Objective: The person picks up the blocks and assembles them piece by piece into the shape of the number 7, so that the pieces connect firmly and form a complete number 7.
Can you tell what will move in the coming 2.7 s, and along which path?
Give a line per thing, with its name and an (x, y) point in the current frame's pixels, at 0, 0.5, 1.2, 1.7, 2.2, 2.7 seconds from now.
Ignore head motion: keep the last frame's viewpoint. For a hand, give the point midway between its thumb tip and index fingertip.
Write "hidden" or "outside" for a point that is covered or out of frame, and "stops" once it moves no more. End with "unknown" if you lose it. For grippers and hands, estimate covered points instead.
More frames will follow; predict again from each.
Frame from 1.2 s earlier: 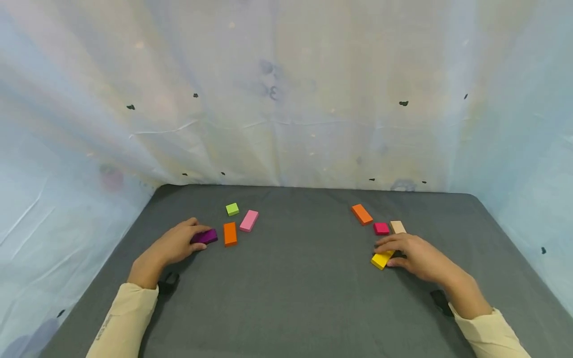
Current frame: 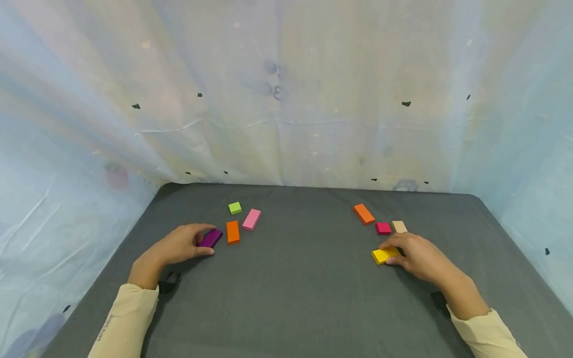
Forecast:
purple block: (210, 239) (213, 237) (214, 234) (228, 238) (245, 242) (253, 244)
left hand: (211, 241) (211, 238) (213, 234) (227, 238) (246, 243) (253, 245)

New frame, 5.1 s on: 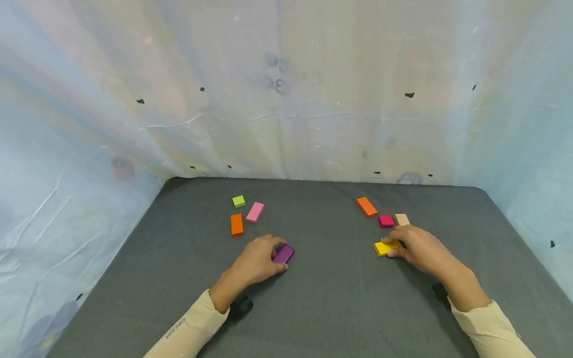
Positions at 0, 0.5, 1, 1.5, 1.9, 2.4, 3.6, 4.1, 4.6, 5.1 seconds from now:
purple block: (284, 256) (290, 264) (295, 264) (297, 265) (297, 265) (298, 265) (300, 269) stops
left hand: (284, 258) (286, 265) (291, 266) (293, 267) (293, 267) (294, 267) (296, 270) stops

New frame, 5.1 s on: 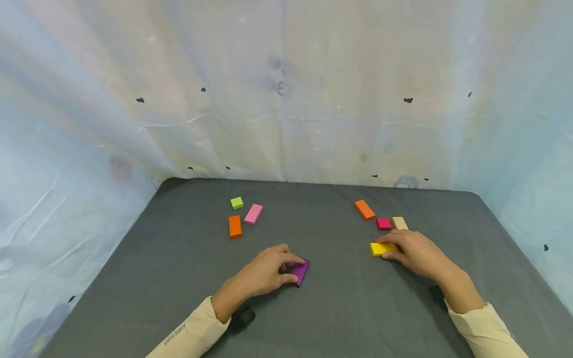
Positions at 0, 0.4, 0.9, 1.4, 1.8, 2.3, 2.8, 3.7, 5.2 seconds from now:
yellow block: (384, 249) (383, 250) (357, 250) (336, 251) (324, 249) (311, 246) (308, 248) stops
right hand: (377, 251) (378, 252) (352, 253) (331, 253) (319, 251) (307, 245) (304, 249) stops

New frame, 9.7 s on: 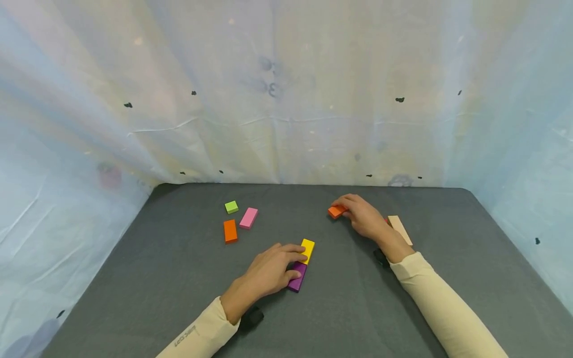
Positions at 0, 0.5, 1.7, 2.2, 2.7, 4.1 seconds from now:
orange block: (338, 210) (331, 213) (315, 227) (313, 231) stops
right hand: (335, 210) (328, 212) (312, 226) (309, 230) (308, 234) (307, 236)

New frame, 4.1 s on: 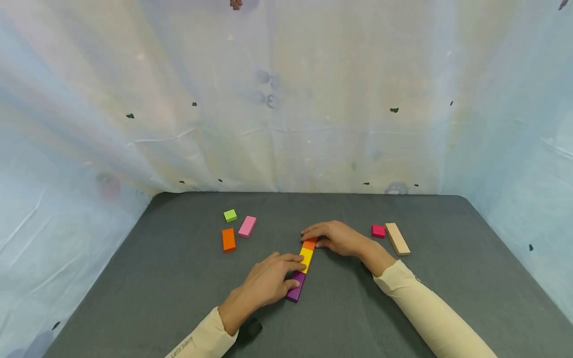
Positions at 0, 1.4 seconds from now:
right hand: (305, 243) (327, 237)

